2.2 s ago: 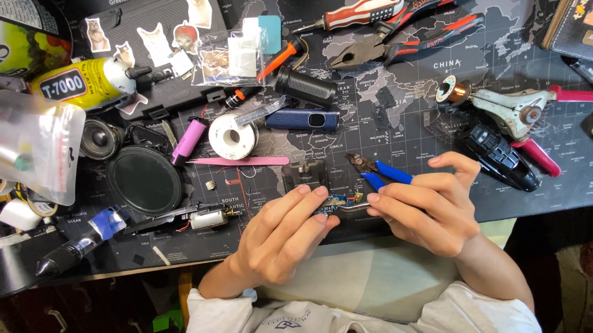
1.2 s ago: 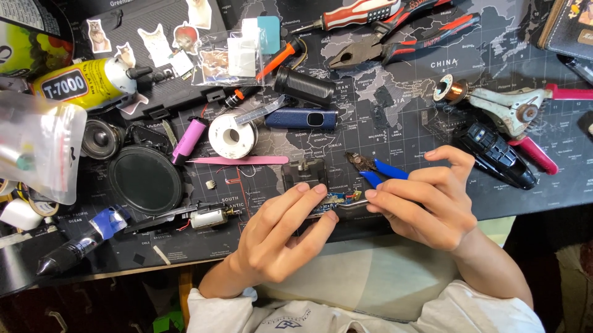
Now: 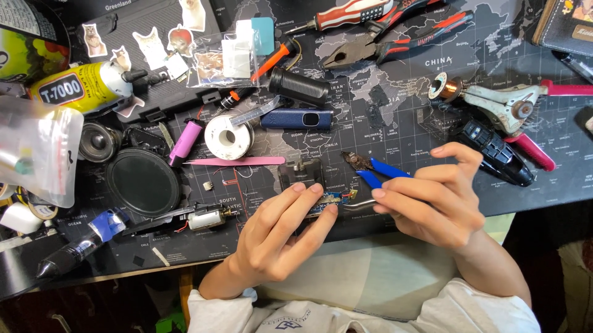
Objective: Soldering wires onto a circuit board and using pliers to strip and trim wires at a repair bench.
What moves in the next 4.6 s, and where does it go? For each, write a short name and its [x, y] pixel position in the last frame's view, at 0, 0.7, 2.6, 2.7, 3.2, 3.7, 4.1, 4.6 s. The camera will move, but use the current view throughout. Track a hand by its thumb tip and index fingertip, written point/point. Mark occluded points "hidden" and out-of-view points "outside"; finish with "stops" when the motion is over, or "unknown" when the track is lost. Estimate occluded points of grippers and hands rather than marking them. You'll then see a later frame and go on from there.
silver curved tweezers: [377, 201] [389, 203] [403, 144] stops
black soldering iron: hidden hidden [516, 210] [481, 205] [435, 234] [427, 235] stops
blue circuit board in black clamp: [319, 194] [321, 192] [332, 184] stops
left hand: [323, 205]/[331, 207] [325, 209]/[332, 206] [320, 184]/[343, 194] [324, 189]/[345, 196] [320, 193]/[341, 198] [321, 190]/[342, 197] stops
right hand: [379, 201]/[377, 193] [396, 200]/[394, 195] outside/[518, 240] [519, 221]/[454, 225] [463, 256]/[466, 244] [456, 260]/[459, 242] [457, 259]/[460, 242] [445, 263]/[419, 237]

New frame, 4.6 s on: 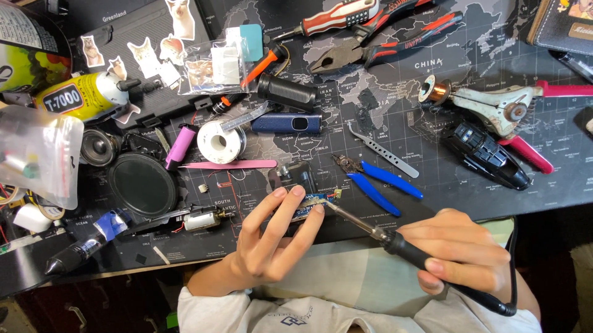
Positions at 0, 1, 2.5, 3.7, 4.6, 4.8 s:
black soldering iron: [402, 248] [436, 232] [362, 175] [354, 178] stops
left hand: [298, 200]/[320, 208] [300, 201]/[319, 210] [309, 217]/[290, 220] [305, 214]/[290, 235] [310, 211]/[293, 245] [306, 212]/[288, 246]
right hand: [420, 275]/[400, 248] [458, 264]/[470, 246] [337, 218]/[358, 207] [334, 216]/[350, 206] [330, 214]/[347, 207] [330, 213]/[347, 206]

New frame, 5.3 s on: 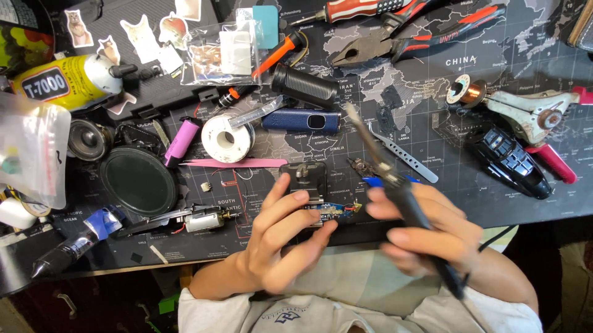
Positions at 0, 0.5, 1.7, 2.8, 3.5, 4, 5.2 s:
black soldering iron: [402, 199] [454, 266] [414, 268] [441, 265] [451, 249] [471, 245] outside
left hand: [333, 222]/[315, 233] [335, 234]/[332, 221] [328, 231]/[329, 220] [340, 229]/[333, 217] [346, 243]/[340, 231] [338, 242]/[328, 219] [326, 273]/[323, 257]
right hand: [391, 248]/[394, 233] [521, 304]/[507, 275] [445, 300]/[456, 287] [497, 299]/[488, 278] [518, 281]/[501, 250] [537, 275]/[518, 246] outside

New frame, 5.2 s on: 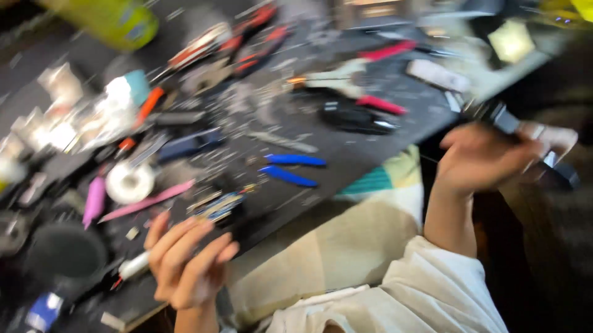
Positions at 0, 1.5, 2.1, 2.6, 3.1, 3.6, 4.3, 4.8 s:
silver curved tweezers: [285, 142] [272, 133] [276, 188] [274, 188] [274, 185] [284, 191] [286, 191] [278, 189]
left hand: [230, 247]/[229, 239] [205, 260]/[197, 250] [231, 222]/[207, 209] [233, 221]/[211, 208] [234, 223]/[211, 210] [233, 228]/[213, 214] [237, 217]/[231, 206] [238, 206]/[239, 204]
right hand: [537, 149]/[532, 139] [268, 135]/[265, 136] [270, 194]/[268, 182] [264, 190]/[266, 180] [263, 186]/[266, 176] [280, 186]/[277, 180] [282, 183]/[281, 181] [261, 193]/[264, 175]

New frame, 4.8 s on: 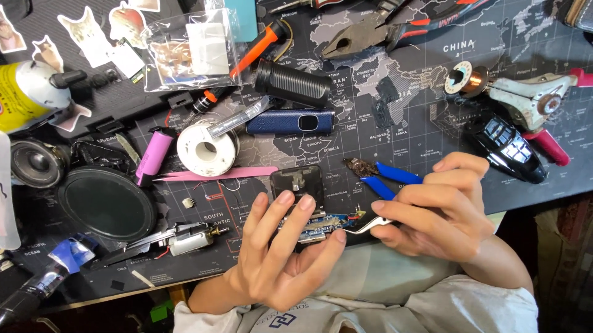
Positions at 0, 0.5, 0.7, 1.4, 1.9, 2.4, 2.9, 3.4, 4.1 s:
right hand: [377, 235]/[378, 203] [376, 236]/[404, 222] [376, 234]/[406, 224] [377, 236]/[413, 229] [375, 235]/[412, 229] [375, 235]/[411, 228] [375, 235]/[411, 227] [376, 234]/[412, 228] [376, 235]/[423, 233]

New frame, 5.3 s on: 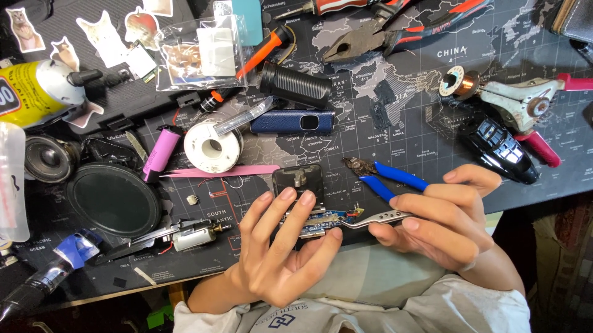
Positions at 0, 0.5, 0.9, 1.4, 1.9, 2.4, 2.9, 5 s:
silver curved tweezers: [388, 216] [389, 232] [395, 233] [385, 231] [381, 224] [383, 225] [392, 231] [475, 288]
blue circuit board in black clamp: [314, 216] [314, 213] [309, 213] [313, 213] [314, 213] [316, 212] [317, 214] [334, 293]
left hand: [335, 236]/[338, 233] [335, 254]/[320, 232] [336, 240]/[322, 222] [349, 237]/[314, 218] [352, 238]/[314, 222] [349, 237]/[316, 224] [347, 236]/[316, 225] [312, 269]/[324, 286]
right hand: [374, 231]/[417, 228] [380, 244]/[420, 237] [384, 235]/[422, 227] [374, 225]/[384, 210] [372, 220]/[385, 209] [375, 222]/[387, 209] [385, 226]/[393, 213] unknown

